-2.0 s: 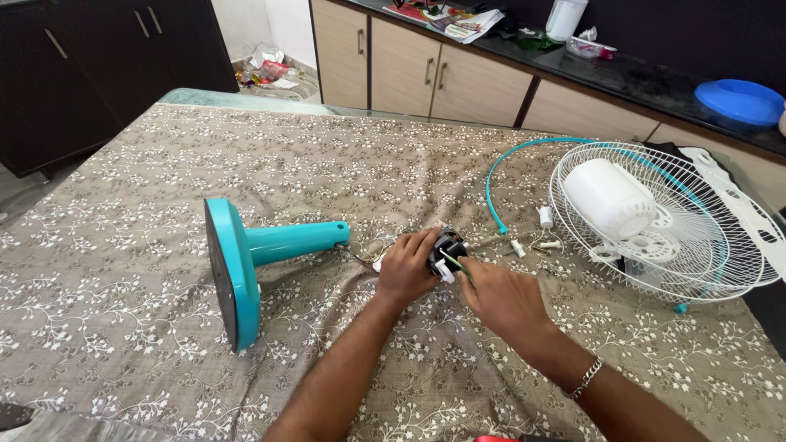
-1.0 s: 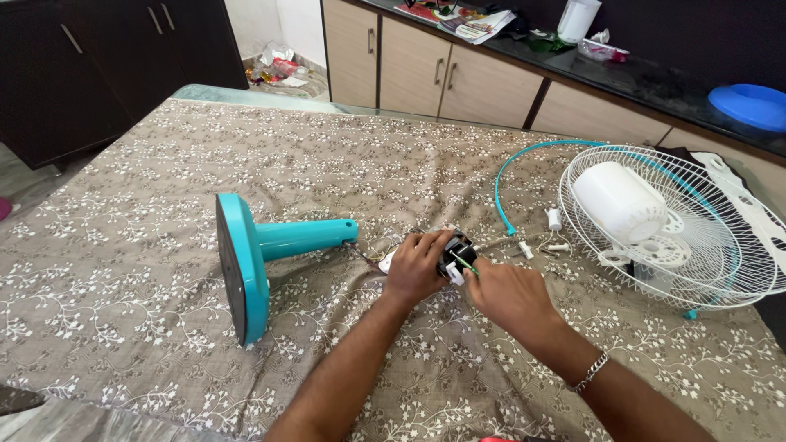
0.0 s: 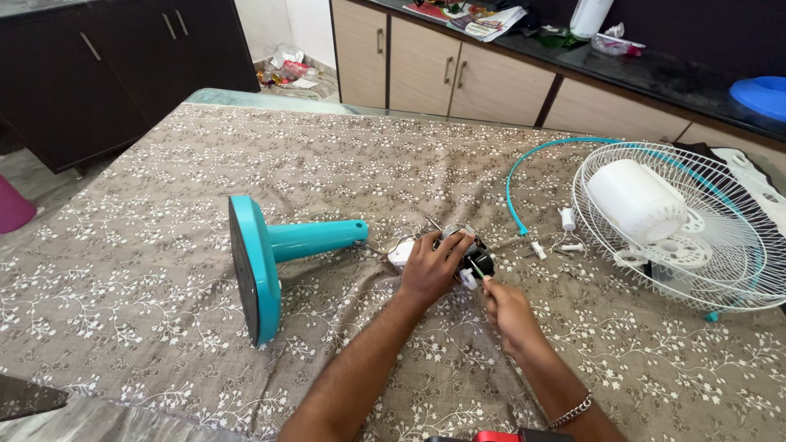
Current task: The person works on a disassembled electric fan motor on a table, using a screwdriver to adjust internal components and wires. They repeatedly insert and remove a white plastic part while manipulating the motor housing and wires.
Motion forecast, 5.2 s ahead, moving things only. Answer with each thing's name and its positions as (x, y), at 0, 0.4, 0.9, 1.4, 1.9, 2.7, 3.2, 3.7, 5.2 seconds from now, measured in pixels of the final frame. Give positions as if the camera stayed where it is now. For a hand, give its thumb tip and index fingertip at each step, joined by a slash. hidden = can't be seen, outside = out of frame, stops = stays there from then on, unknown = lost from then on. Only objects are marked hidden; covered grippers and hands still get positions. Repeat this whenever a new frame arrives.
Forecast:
black and silver fan motor: (469, 255) (467, 253) (443, 243) (444, 243) (456, 247) (472, 255) (467, 249) (467, 249) (463, 256)
green-handled screwdriver: (481, 275) (480, 271) (519, 261) (524, 268) (530, 276) stops
white plastic neck bracket: (400, 253) (400, 253) (400, 253) (400, 253) (400, 253) (400, 253) (400, 253) (400, 253) (432, 266)
left hand: (461, 263)/(471, 233) (459, 265)/(470, 230) (443, 256)/(433, 221) (444, 254)/(432, 222) (436, 267)/(452, 228) (456, 261)/(473, 228) (438, 236)/(433, 231) (401, 231)/(405, 222) (412, 290)/(408, 277)
right hand: (488, 281)/(490, 303) (495, 282)/(490, 302) (518, 268)/(524, 262) (482, 275)/(484, 245) (461, 284)/(483, 247) (466, 276)/(487, 246) (477, 276)/(491, 243) (474, 278)/(494, 241) (462, 239)/(477, 231)

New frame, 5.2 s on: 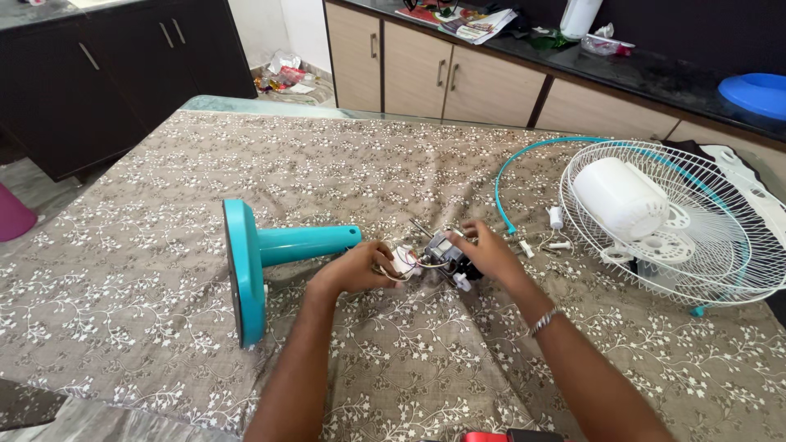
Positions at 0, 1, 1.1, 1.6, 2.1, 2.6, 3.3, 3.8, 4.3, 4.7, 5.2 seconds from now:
black and silver fan motor: (451, 254) (460, 254) (462, 254) (462, 250) (469, 254) (461, 254) (459, 256) (459, 251) (458, 247) stops
white plastic neck bracket: (404, 260) (406, 245) (406, 241) (409, 228) (418, 212) stops
left hand: (400, 288)/(396, 275) (391, 258)/(393, 249) (398, 269)/(399, 261) (420, 242)/(403, 217) (483, 296)/(456, 225) (464, 292)/(448, 225) (460, 297)/(444, 227) (454, 289)/(459, 241) (453, 279)/(456, 237) (448, 281)/(449, 242) (438, 283)/(438, 249)
right hand: (449, 237)/(465, 229) (445, 247)/(464, 226) (447, 244)/(470, 224) (465, 244)/(470, 227) (561, 260)/(563, 257) (576, 268)/(569, 259) (552, 269)/(555, 264) (550, 270)/(556, 265) (548, 271)/(555, 265) (551, 266)/(556, 262) (501, 265)/(499, 259)

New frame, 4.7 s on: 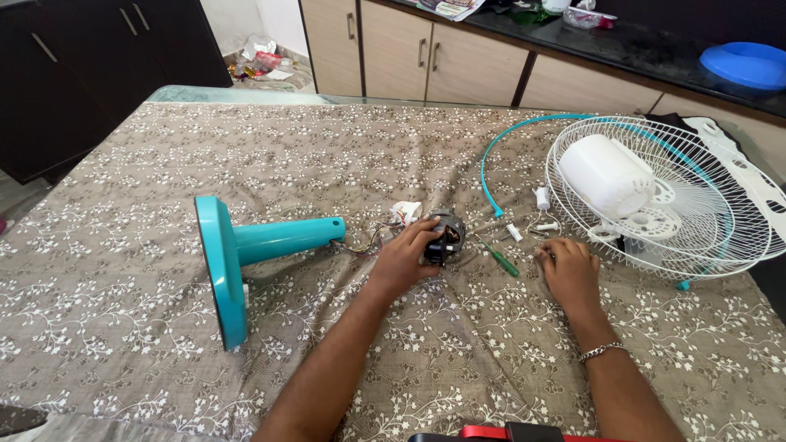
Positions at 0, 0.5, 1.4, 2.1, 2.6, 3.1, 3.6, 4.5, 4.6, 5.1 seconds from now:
green-handled screwdriver: (500, 259) (500, 259) (500, 259) (500, 259) (500, 259) (494, 263) (467, 254) (461, 270) stops
left hand: (437, 273)/(436, 234) (427, 276)/(426, 242) (431, 274)/(425, 248) (426, 269)/(423, 249) (423, 264)/(418, 246) (426, 249)/(418, 243) (430, 255)/(424, 238) (426, 257)/(424, 244) (425, 258)/(422, 244) (424, 264)/(426, 243)
right hand: (540, 253)/(544, 249) (490, 255)/(487, 249) (444, 256)/(441, 247) (442, 255)/(439, 247) (438, 253)/(453, 247) (501, 259)/(507, 260) (462, 252)/(464, 242) (455, 269)/(464, 264) stops

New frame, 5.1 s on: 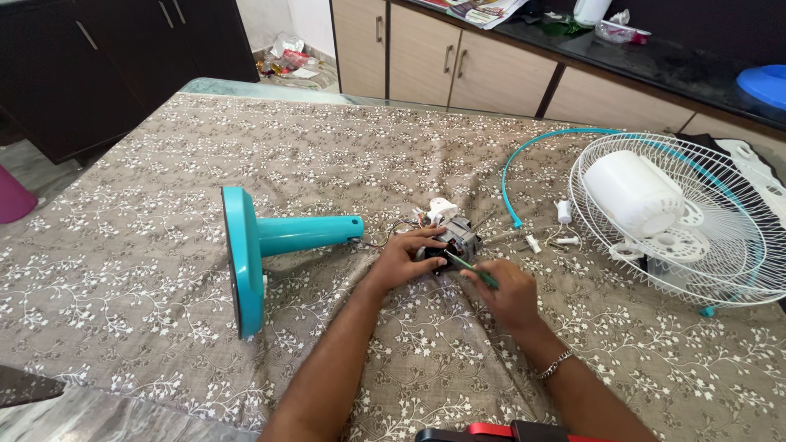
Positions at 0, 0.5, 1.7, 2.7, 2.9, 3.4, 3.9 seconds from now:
green-handled screwdriver: (478, 273) (478, 265) (542, 258) (545, 275) stops
left hand: (441, 266)/(444, 246) (443, 266)/(446, 245) (442, 253)/(444, 243) (387, 247)/(382, 235) (390, 260)/(379, 252) (386, 263)/(388, 231) (351, 250)/(332, 266)
right hand: (465, 275)/(479, 269) (477, 264)/(485, 261) (543, 251)/(553, 261) (468, 232)/(494, 212) (450, 239)/(474, 213) (466, 243)/(466, 217) (465, 242)/(457, 218)

